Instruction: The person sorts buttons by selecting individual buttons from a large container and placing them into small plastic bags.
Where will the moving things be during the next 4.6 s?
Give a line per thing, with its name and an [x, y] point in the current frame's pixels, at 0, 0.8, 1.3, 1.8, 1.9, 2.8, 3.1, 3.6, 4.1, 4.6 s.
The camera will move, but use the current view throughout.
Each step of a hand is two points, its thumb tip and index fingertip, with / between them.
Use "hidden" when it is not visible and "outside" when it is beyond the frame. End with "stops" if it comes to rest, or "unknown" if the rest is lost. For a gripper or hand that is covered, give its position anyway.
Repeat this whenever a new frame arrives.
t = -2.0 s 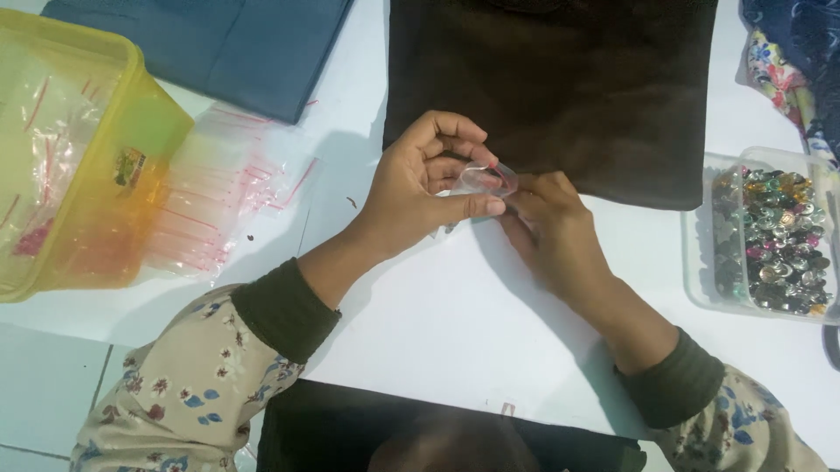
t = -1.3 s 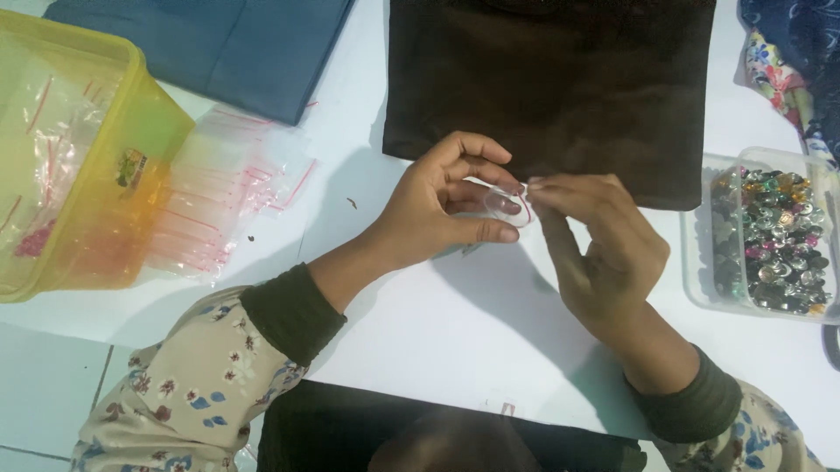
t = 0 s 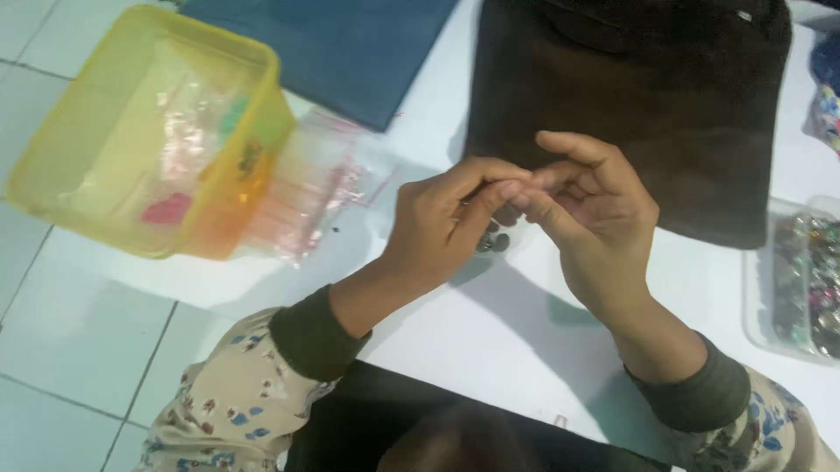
small clear zip bag: [493, 229] [253, 104] [361, 133] [333, 134] [327, 134] [266, 135] [266, 135] hidden hidden hidden
left hand: [508, 187]/[524, 180] [250, 113]/[189, 30] [306, 124]/[328, 119] [344, 146]/[350, 150] [338, 147]/[353, 150] [405, 149]/[393, 140] [481, 195]/[486, 199] [769, 243]/[781, 262] [766, 264]/[764, 278] [759, 273]/[767, 282]
right hand: [521, 194]/[547, 139] [304, 94]/[298, 69] [385, 99]/[360, 126] [398, 115]/[409, 102] [402, 115]/[409, 84] [436, 111]/[423, 107] [534, 185]/[528, 162] outside [805, 315]/[799, 297] [828, 304]/[807, 278]

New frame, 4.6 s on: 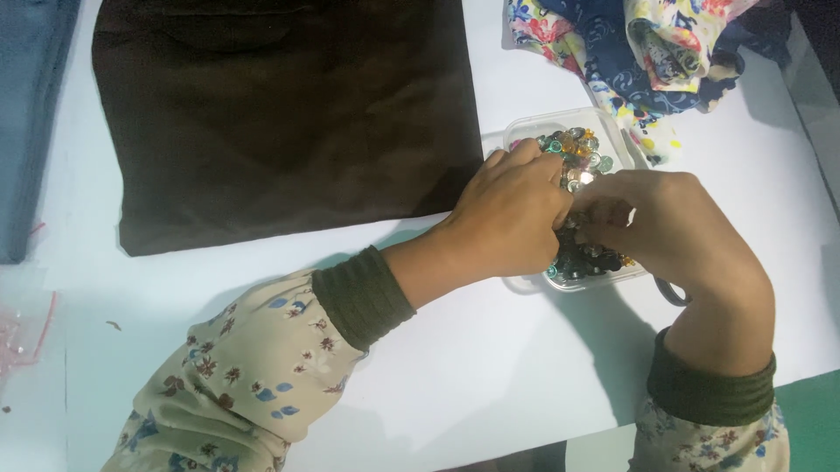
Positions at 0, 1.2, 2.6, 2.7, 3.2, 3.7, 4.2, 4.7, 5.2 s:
dark metallic button: hidden hidden [333, 268] [313, 257] [303, 255] [294, 252] stops
left hand: [532, 228]/[541, 235] [563, 220]/[556, 221] [320, 275]/[313, 272] [300, 272]/[290, 269] [280, 259]/[269, 252] [470, 267]/[468, 264] [545, 186]/[561, 196] [582, 175]/[567, 186] [585, 170]/[593, 174]
right hand: [596, 234]/[570, 216] [608, 203]/[588, 213] [346, 277]/[338, 271] [329, 267]/[321, 262] [325, 260]/[310, 250] [522, 200]/[520, 187] [629, 235]/[616, 215] [620, 220]/[615, 212] [633, 195]/[632, 197]

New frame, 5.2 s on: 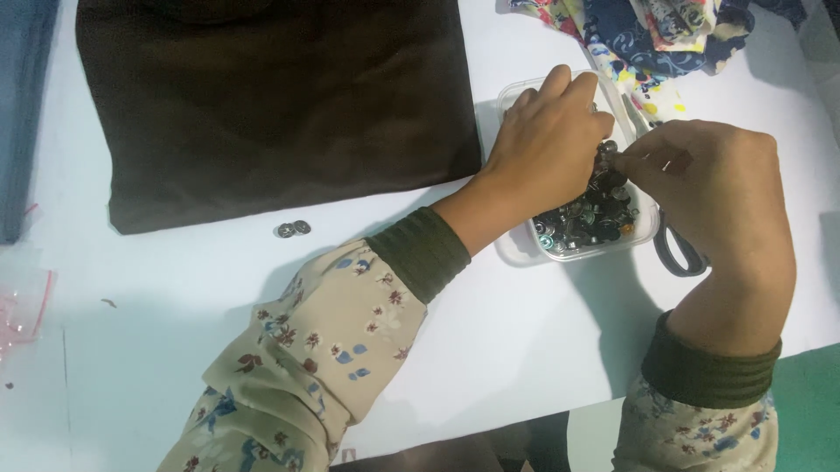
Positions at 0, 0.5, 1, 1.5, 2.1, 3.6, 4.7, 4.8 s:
dark metallic button: hidden hidden [353, 187] [293, 236] [281, 235] [280, 249] stops
dark metallic button: hidden [610, 142] [383, 238] [299, 245] hidden [294, 246] stops
left hand: [578, 140]/[587, 143] [584, 117]/[582, 131] [334, 199]/[334, 196] [264, 253]/[262, 238] [264, 250]/[262, 244] [561, 141]/[559, 138] [260, 284]/[260, 257] [261, 282]/[258, 252]
right hand: [627, 163]/[627, 165] [619, 147]/[627, 144] [379, 244]/[381, 239] [306, 249]/[306, 245] [314, 255]/[317, 247] [609, 119]/[602, 120] [284, 265]/[284, 260] [289, 266]/[286, 263]

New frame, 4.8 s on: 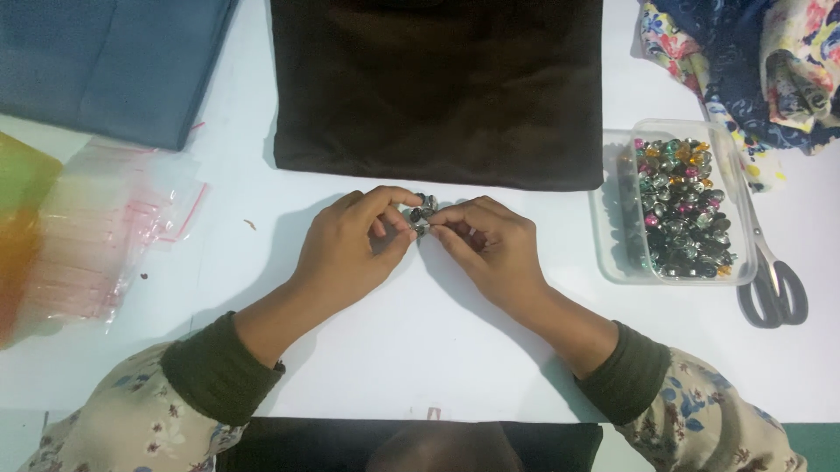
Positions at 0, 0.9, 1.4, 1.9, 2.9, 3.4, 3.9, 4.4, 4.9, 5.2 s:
dark metallic button: [417, 223] [406, 225] [400, 227] [400, 227] hidden hidden hidden hidden hidden hidden
dark metallic button: hidden hidden hidden hidden [477, 200] [414, 246] [403, 244] [393, 249] stops
dark metallic button: hidden hidden hidden hidden [521, 222] [426, 242] stops
left hand: [404, 235]/[415, 207] [516, 209]/[533, 175] [646, 179]/[674, 170] [683, 166]/[693, 164] [481, 204]/[483, 195] [402, 250]/[411, 232] [394, 259]/[396, 229] [110, 300]/[96, 283] [83, 220]/[11, 174] [103, 230]/[36, 178]
right hand: [436, 227]/[434, 223] [512, 198]/[515, 183] [725, 196]/[724, 176] [716, 225]/[704, 210] [528, 230]/[531, 224] [437, 244]/[437, 244] [429, 237]/[444, 235] [186, 353]/[198, 348] [99, 224]/[20, 190] [146, 211]/[73, 168]

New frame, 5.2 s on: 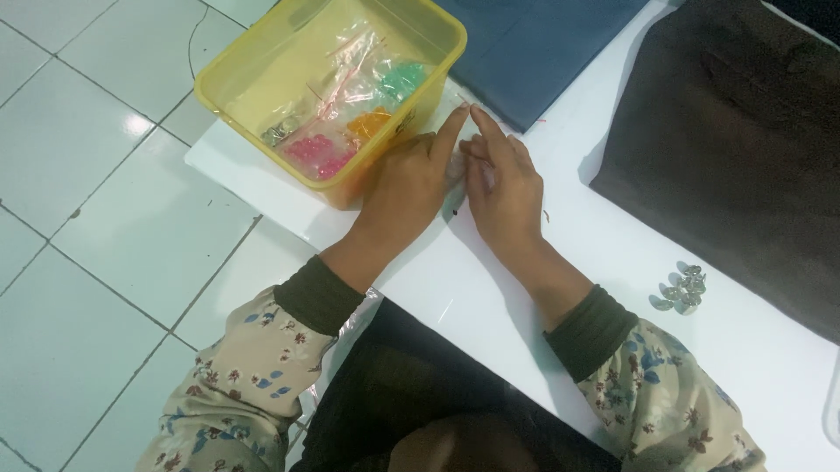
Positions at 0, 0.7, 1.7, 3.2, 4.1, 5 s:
small clear zip bag: hidden [524, 158] [692, 241] [701, 257] [694, 236] [697, 237]
left hand: [444, 160]/[461, 107] [530, 196]/[519, 139] [718, 262]/[723, 248] [708, 301]/[720, 246] [705, 278]/[720, 211] [710, 274]/[726, 207]
right hand: [477, 163]/[475, 110] [554, 173]/[564, 159] [720, 259]/[737, 251] [696, 284]/[705, 276] [687, 297]/[701, 285] [674, 283]/[685, 280]

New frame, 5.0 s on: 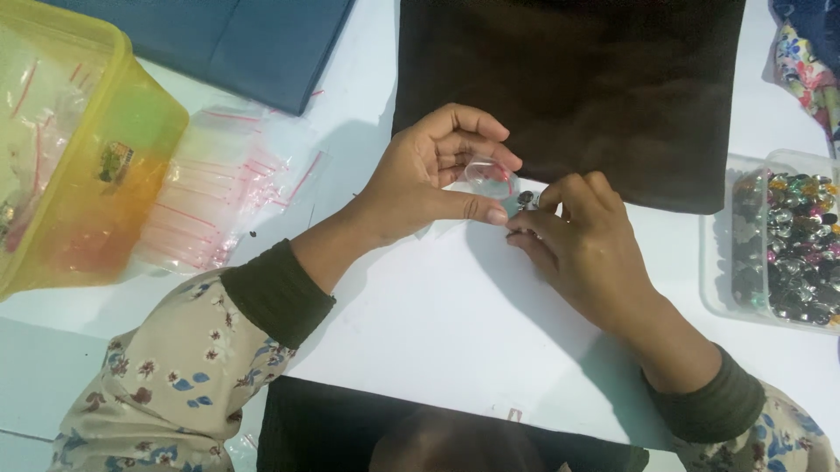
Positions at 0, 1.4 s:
right hand: [510, 227]/[516, 221] [537, 246]/[541, 223]

